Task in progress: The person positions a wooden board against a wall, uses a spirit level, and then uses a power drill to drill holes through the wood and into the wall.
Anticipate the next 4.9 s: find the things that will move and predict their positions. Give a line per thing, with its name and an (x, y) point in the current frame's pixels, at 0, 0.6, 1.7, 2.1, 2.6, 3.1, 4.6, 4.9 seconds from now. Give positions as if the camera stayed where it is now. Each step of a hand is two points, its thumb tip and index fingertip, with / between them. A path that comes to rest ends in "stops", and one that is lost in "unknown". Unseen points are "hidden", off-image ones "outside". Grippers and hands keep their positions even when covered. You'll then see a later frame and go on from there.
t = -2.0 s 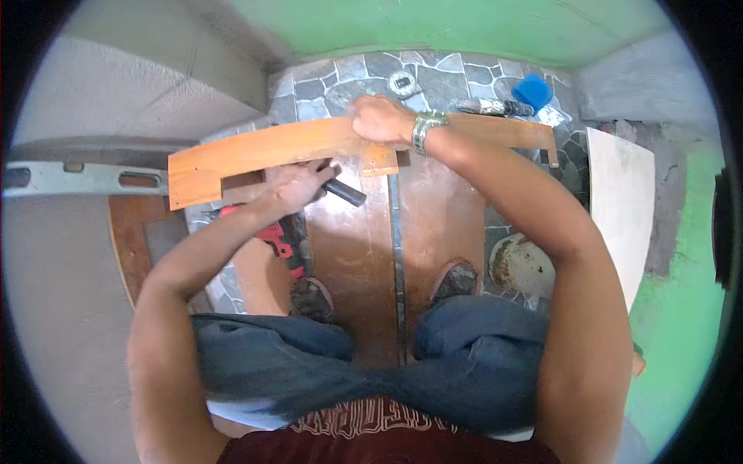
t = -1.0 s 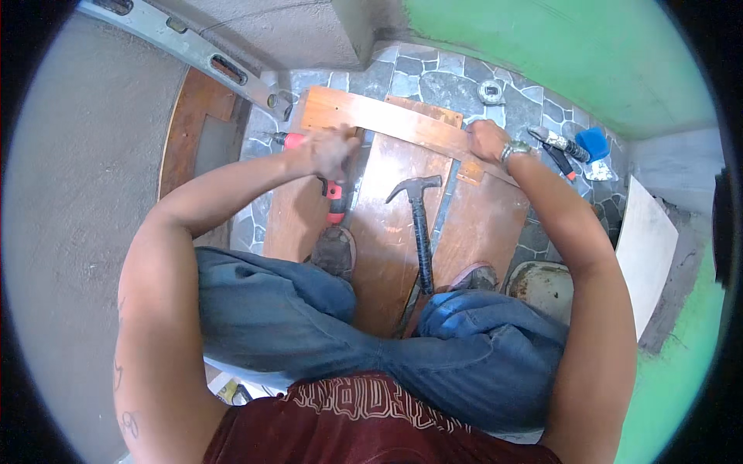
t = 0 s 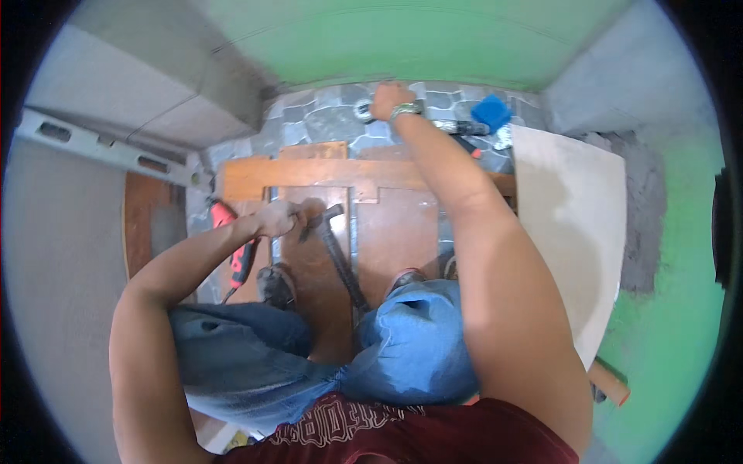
silver tape measure: (366, 111) (375, 108) (295, 147) (241, 245) (192, 261) (230, 274) stops
blue square sponge: (491, 113) (492, 107) (350, 119) (244, 227) (195, 241) stops
metal masonry trowel: (467, 128) (467, 128) hidden hidden (461, 114) (477, 135) (261, 166) (278, 170)
black and red hand tool: (466, 145) (466, 145) (466, 145) (466, 145) (466, 145) (472, 143) (262, 461) hidden
left hand: (291, 219)/(300, 221) (364, 129)/(385, 101) (283, 132)/(319, 122) (237, 249)/(253, 236) (186, 254)/(194, 257) (238, 273)/(224, 269) (262, 458)/(269, 459) (246, 451)/(251, 450)
right hand: (378, 105)/(384, 92) (494, 119)/(516, 112) (367, 137)/(362, 114) (257, 236)/(242, 226) (463, 117)/(463, 107) (482, 148)/(478, 126) (277, 167)/(261, 157) (294, 172)/(278, 160)

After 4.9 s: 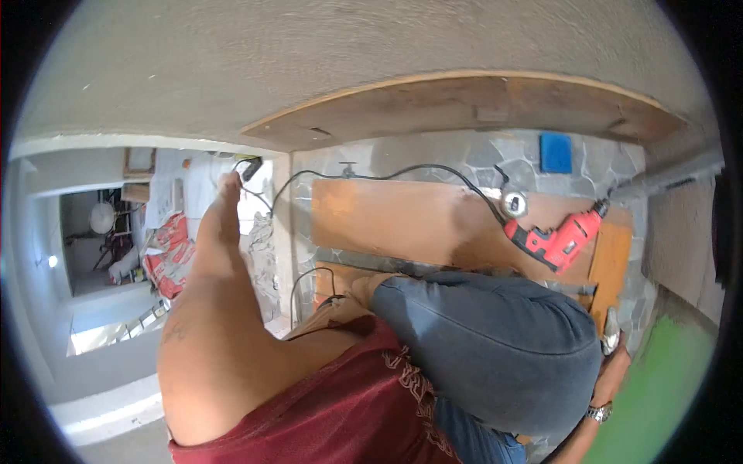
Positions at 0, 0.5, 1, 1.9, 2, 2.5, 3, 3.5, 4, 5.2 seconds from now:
long notched wooden board: (606, 290) (606, 290) (595, 365) (577, 369) (579, 368) (577, 367) (601, 388) (619, 430) (642, 419) (635, 429)
metal masonry trowel: (611, 332) (615, 311) (545, 161) (585, 162) stops
left hand: (240, 171)/(243, 176) (554, 296)/(559, 275) (487, 182)/(492, 170) (530, 160)/(532, 129) (534, 198)/(542, 178) (541, 244)/(548, 242) (611, 252)/(635, 250) (670, 282)/(669, 271) (669, 357)/(669, 337) unknown
right hand: (602, 349)/(617, 330) (578, 296)/(584, 286) (567, 376)/(571, 370) (558, 384)/(578, 380) (553, 384)/(580, 378) (561, 382)/(581, 372) (598, 379)/(609, 379) (612, 434)/(619, 435) (619, 444)/(622, 445) (621, 457)/(615, 446)

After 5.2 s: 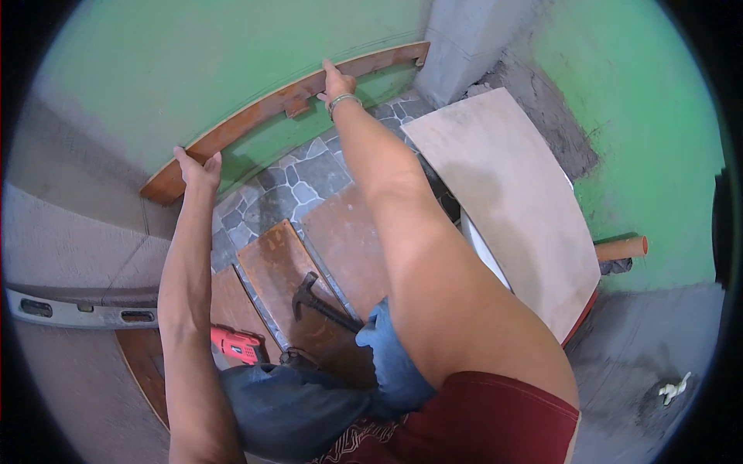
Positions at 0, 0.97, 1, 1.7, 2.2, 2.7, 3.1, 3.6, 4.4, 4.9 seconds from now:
left hand: (176, 147)/(194, 149) (181, 147)/(198, 160) (181, 147)/(198, 159) (174, 157)/(190, 161) (189, 144)/(208, 155) (193, 144)/(215, 153) (192, 144)/(214, 155) (191, 143)/(213, 159) (184, 145)/(193, 158) (180, 147)/(192, 154)
right hand: (325, 60)/(337, 75) (322, 59)/(338, 75) (322, 59)/(338, 74) (310, 65)/(323, 78) (327, 56)/(337, 69) (331, 54)/(339, 68) (332, 53)/(338, 66) (332, 55)/(338, 66) (322, 61)/(338, 69) (319, 64)/(335, 72)

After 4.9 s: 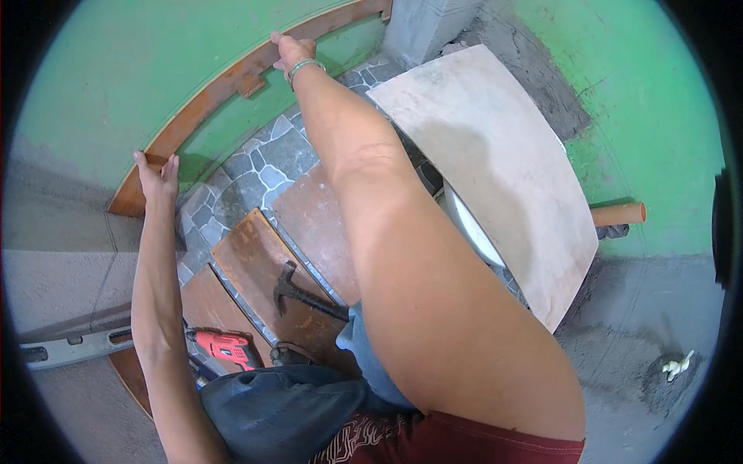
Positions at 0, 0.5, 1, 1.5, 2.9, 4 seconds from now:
left hand: (136, 152)/(151, 156) (137, 149)/(152, 153) (143, 154)/(158, 164) (156, 139)/(177, 149) (149, 147)/(160, 154) (171, 123)/(185, 136)
right hand: (273, 37)/(293, 43) (274, 35)/(297, 42) (272, 38)/(281, 44) (292, 25)/(295, 32) (275, 37)/(291, 44) (298, 39)/(306, 29)

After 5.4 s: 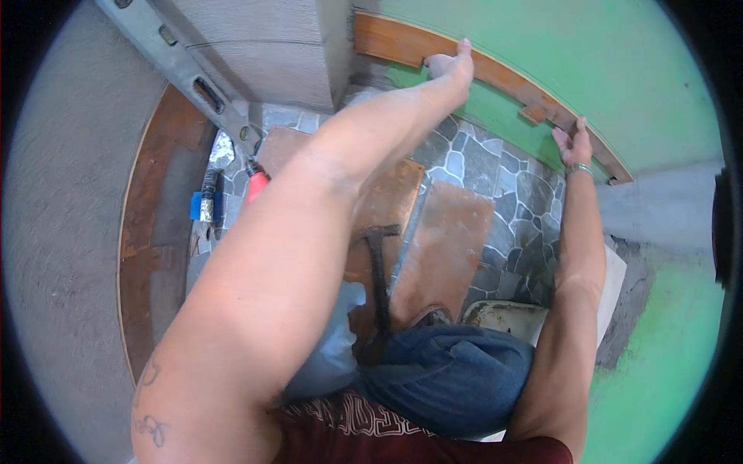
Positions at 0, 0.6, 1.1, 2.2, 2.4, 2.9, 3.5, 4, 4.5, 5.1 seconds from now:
red power drill: (257, 186) (257, 186) (257, 186) (257, 186) (257, 186) (274, 196) (218, 209) (248, 131) (261, 104) (369, 101)
left hand: (471, 46)/(443, 66) (459, 38)/(439, 58) (443, 34)/(427, 55) (263, 262)/(256, 246) (269, 268)/(260, 251) (308, 235)/(305, 213) (185, 232)/(214, 199) (216, 234)/(268, 170) (166, 230)/(261, 126) (345, 201)/(376, 157)
right hand: (585, 119)/(575, 125) (522, 81)/(514, 96) (529, 89)/(525, 103) (550, 101)/(545, 109) (548, 102)/(541, 111) (544, 98)/(539, 108) (542, 98)/(536, 110) (543, 99)/(539, 110) (535, 94)/(531, 104) (538, 95)/(532, 108)

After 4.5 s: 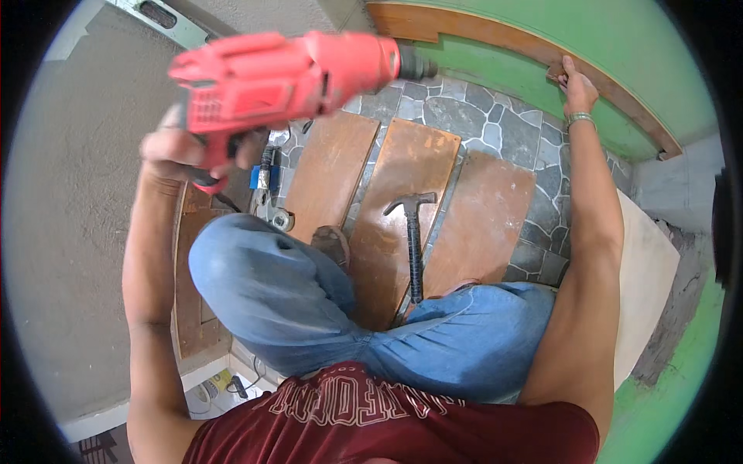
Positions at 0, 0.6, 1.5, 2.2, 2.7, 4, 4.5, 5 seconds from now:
red power drill: (279, 84) (371, 69) (379, 90) (376, 89) (381, 95) stops
left hand: (191, 154)/(260, 93) (335, 146)/(367, 112) (350, 130)/(361, 76) (348, 127)/(357, 75) (351, 129)/(367, 80) (346, 131)/(356, 75) (348, 129)/(358, 74) (353, 129)/(360, 73)

